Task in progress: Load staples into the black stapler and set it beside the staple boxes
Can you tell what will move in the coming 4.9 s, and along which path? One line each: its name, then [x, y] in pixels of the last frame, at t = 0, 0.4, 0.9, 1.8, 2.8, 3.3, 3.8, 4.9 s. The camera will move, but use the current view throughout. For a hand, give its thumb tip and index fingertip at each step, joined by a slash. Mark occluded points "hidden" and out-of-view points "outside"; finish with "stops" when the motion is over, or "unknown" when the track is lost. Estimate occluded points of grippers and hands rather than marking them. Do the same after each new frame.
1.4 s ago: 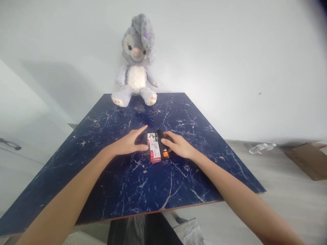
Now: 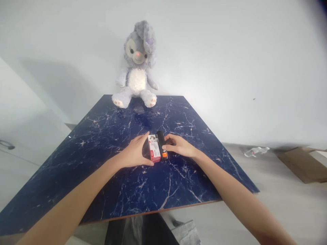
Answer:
black stapler with orange tip: [161, 145] [164, 140] [189, 124] [199, 127] [199, 127] [199, 127] hidden hidden
small white box with black print: [152, 138] [153, 135] [180, 125] [186, 124] [186, 124] [186, 124] [187, 124] [143, 124]
red and white staple box: [155, 150] [157, 145] [183, 133] [192, 130] [192, 130] [192, 130] hidden hidden
red and white staple box: [156, 159] [159, 154] [185, 139] [194, 137] [194, 137] [194, 137] hidden hidden
red and white staple box: [156, 161] [159, 156] [174, 149] [194, 139] [194, 139] [194, 139] hidden hidden
left hand: [152, 164]/[149, 131] [156, 159]/[150, 130] [185, 143]/[177, 120] [144, 139]/[145, 131] [141, 143]/[142, 134] [142, 144]/[142, 135] unknown
right hand: [162, 147]/[163, 143] [165, 144]/[163, 139] [186, 124]/[187, 123] [160, 143]/[160, 128] [148, 147]/[147, 134] [149, 147]/[148, 131] [186, 131]/[197, 113] [144, 134]/[152, 114]

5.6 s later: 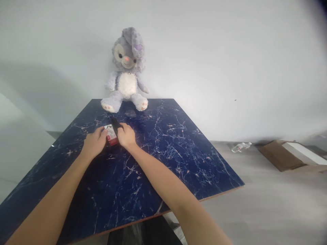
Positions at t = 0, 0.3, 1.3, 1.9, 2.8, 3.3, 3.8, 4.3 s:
black stapler with orange tip: [116, 126] [109, 129] [106, 132] [105, 134] [110, 134] [107, 137] [110, 136] [112, 135]
red and white staple box: [111, 134] [103, 135] [91, 134] [80, 130] [89, 136] [87, 133] [85, 129] [82, 125]
red and white staple box: [113, 142] hidden hidden [92, 137] stops
left hand: [107, 131]/[104, 128] [113, 144]/[107, 129] [93, 141]/[90, 131] [83, 135]/[79, 129] [95, 140]/[86, 131] unknown
right hand: [119, 128]/[119, 125] [111, 133]/[113, 131] [110, 135]/[111, 124] [114, 135]/[113, 127] [124, 134]/[118, 127] [126, 133]/[120, 131] [126, 134]/[120, 131] [127, 130]/[124, 128]

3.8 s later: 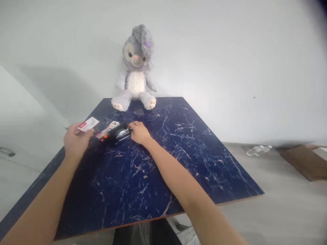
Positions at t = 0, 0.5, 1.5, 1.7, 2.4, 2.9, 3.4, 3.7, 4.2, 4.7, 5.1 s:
red and white staple box: [95, 127] [92, 122] [113, 132] [119, 138] [114, 131] [113, 131] [120, 137] [126, 141] stops
right hand: [133, 132]/[127, 129] [134, 128]/[131, 126] [137, 125]/[137, 125] [138, 132]/[139, 130] [131, 152]/[128, 149] [112, 167]/[111, 159] [137, 137]/[137, 136] [144, 132]/[143, 132] [136, 142]/[132, 139] [139, 139]/[135, 138] [138, 137]/[136, 136]

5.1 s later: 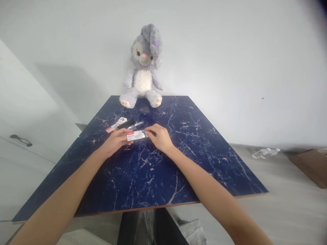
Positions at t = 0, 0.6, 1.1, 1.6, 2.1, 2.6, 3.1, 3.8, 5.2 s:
red and white staple box: [135, 135] [135, 135] [136, 134] [139, 132] [139, 134] [137, 134] [99, 119] [112, 127] [99, 125]
left hand: [132, 136]/[132, 133] [132, 135]/[132, 132] [131, 134]/[133, 132] [135, 137]/[136, 132] [135, 137]/[136, 132] [131, 135]/[135, 132] [100, 121]/[98, 119] [119, 135]/[117, 129] [98, 127]/[100, 123]
right hand: [147, 132]/[144, 131] [148, 132]/[145, 132] [144, 132]/[146, 129] [144, 131]/[142, 129] [140, 138]/[142, 129] [137, 140]/[140, 132] [140, 142]/[139, 135] [139, 130]/[138, 120] [139, 130]/[135, 126]

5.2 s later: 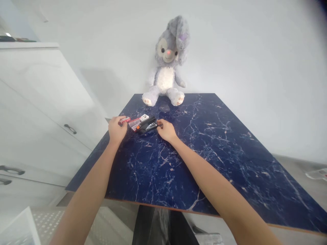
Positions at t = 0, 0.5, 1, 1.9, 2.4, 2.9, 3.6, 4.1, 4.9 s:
black stapler with orange tip: [147, 125] [147, 124] [147, 125] [170, 139] [194, 139] [187, 138] [179, 137] stops
small white box with black print: [144, 118] [144, 118] [144, 118] [144, 118] [160, 117] [167, 131] [166, 132] [173, 131] [173, 131]
red and white staple box: [125, 120] [131, 120] [133, 121] [163, 135] [167, 147] stops
red and white staple box: [134, 123] [134, 123] [135, 126] [141, 141] [145, 153] stops
left hand: [124, 122]/[125, 118] [129, 124]/[130, 122] [132, 124]/[132, 123] [161, 133]/[164, 129] [161, 126]/[161, 118] [161, 133]/[168, 130] [159, 139]/[166, 127] [159, 145]/[164, 127] [168, 143]/[169, 129]
right hand: [160, 128]/[156, 123] [160, 128]/[156, 125] [159, 128]/[156, 125] [174, 143]/[174, 137] [197, 142]/[198, 139] [189, 141]/[191, 139] [186, 142]/[184, 133] stops

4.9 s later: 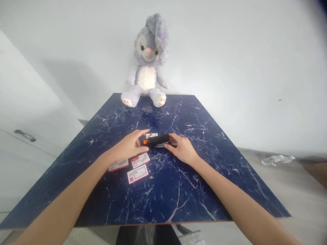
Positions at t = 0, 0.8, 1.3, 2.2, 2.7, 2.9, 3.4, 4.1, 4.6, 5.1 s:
black stapler with orange tip: [158, 141] [156, 143] [157, 142] [157, 140] [154, 147] stops
red and white staple box: [140, 160] [140, 160] [140, 160] [144, 164] [150, 147] [152, 147] [143, 139] [147, 140] [149, 142] [152, 142]
left hand: [147, 150]/[148, 134] [145, 142]/[146, 140] [144, 142]/[145, 140] [143, 141]/[145, 139] [146, 143]/[154, 138] [148, 145]/[154, 141] [139, 134]/[142, 133] [142, 136]/[145, 135] [144, 138]/[145, 135] [147, 139]/[148, 135]
right hand: [166, 146]/[165, 139] [167, 147]/[165, 140] [179, 145]/[175, 139] [155, 166]/[153, 160] [161, 153]/[160, 144] [162, 153]/[161, 142] [164, 149]/[161, 141] [165, 146]/[166, 147] [167, 146]/[161, 143] [166, 147]/[164, 147]

